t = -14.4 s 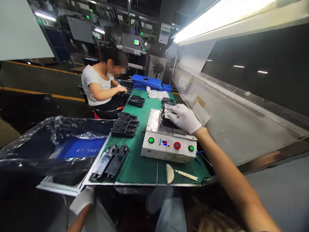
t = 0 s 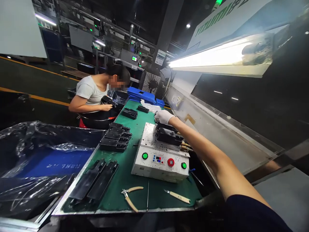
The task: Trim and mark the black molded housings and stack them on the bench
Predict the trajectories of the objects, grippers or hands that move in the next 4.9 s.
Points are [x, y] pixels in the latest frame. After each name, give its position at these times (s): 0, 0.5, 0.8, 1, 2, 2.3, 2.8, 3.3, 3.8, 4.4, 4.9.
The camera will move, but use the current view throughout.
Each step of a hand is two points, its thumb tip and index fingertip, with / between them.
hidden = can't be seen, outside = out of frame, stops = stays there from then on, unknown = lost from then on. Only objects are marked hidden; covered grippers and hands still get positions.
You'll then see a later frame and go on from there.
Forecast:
cream-handled trimming knife: [178, 196] [178, 196] [178, 196] [178, 196] [165, 230] outside outside outside outside [168, 203] outside
cream half-round pad: hidden hidden [163, 196] [164, 202] [172, 206] stops
black molded housing: [103, 181] [103, 181] [103, 181] [103, 181] [106, 202] [94, 224] [96, 231] outside outside outside outside
right hand: [158, 119]/[158, 120] [149, 125]/[148, 125] [161, 199]/[157, 199] [167, 212]/[162, 209] outside outside outside outside outside [169, 205]/[167, 216] outside

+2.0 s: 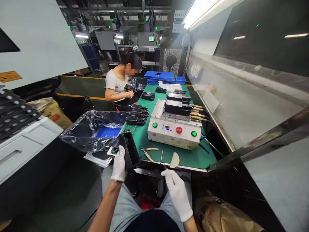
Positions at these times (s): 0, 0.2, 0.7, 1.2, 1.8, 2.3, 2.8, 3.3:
cream-handled trimming knife: [166, 169] [142, 183] [143, 187] [153, 180] [154, 180] [169, 154] [152, 173] [152, 174]
black molded housing: [129, 150] [121, 156] [121, 158] [128, 165] [136, 172] [144, 201] [141, 184] hidden
left hand: [121, 145]/[129, 144] [108, 155]/[117, 147] [109, 158]/[113, 148] unknown
right hand: [166, 173]/[161, 174] [143, 184]/[138, 180] [143, 184]/[137, 192] [152, 180]/[152, 189] [154, 177]/[157, 188] [169, 155]/[169, 163] [153, 172]/[146, 178] [154, 173]/[148, 185]

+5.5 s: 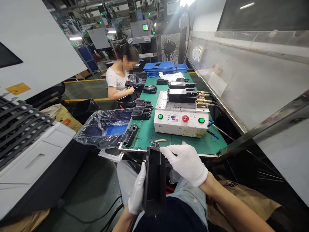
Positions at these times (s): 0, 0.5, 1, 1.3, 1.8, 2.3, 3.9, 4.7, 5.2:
cream-handled trimming knife: [161, 150] [159, 149] [155, 161] [152, 174] [156, 180] [155, 180] [170, 148] [192, 160] [204, 166]
black molded housing: hidden hidden hidden [152, 167] [151, 160] [152, 161] [154, 170] [141, 138] [141, 138]
black molded housing: [130, 135] [130, 135] [130, 135] [130, 135] [130, 135] [130, 135] [130, 135] [131, 132] [114, 132]
right hand: [162, 147]/[165, 158] [161, 146]/[165, 157] [158, 160]/[164, 169] [156, 174]/[161, 181] [155, 178]/[165, 190] [154, 177]/[166, 185] [172, 149]/[172, 155] [193, 156]/[187, 161] [204, 164]/[200, 169]

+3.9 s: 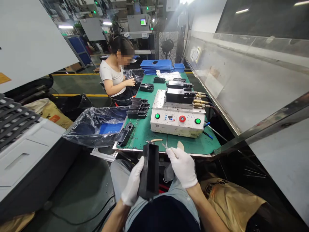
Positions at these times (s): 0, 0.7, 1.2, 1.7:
cream-handled trimming knife: [167, 148] [187, 160] [199, 166] [197, 171]
black molded housing: [150, 171] [136, 138] stops
black molded housing: [125, 134] [126, 132] [109, 131] [108, 152]
left hand: [142, 153]/[145, 152] [131, 133]/[123, 132] [109, 130]/[105, 130] [94, 149]/[110, 141]
right hand: [168, 150]/[169, 156] [188, 156]/[182, 161] [198, 164]/[194, 169] [196, 170]/[193, 172]

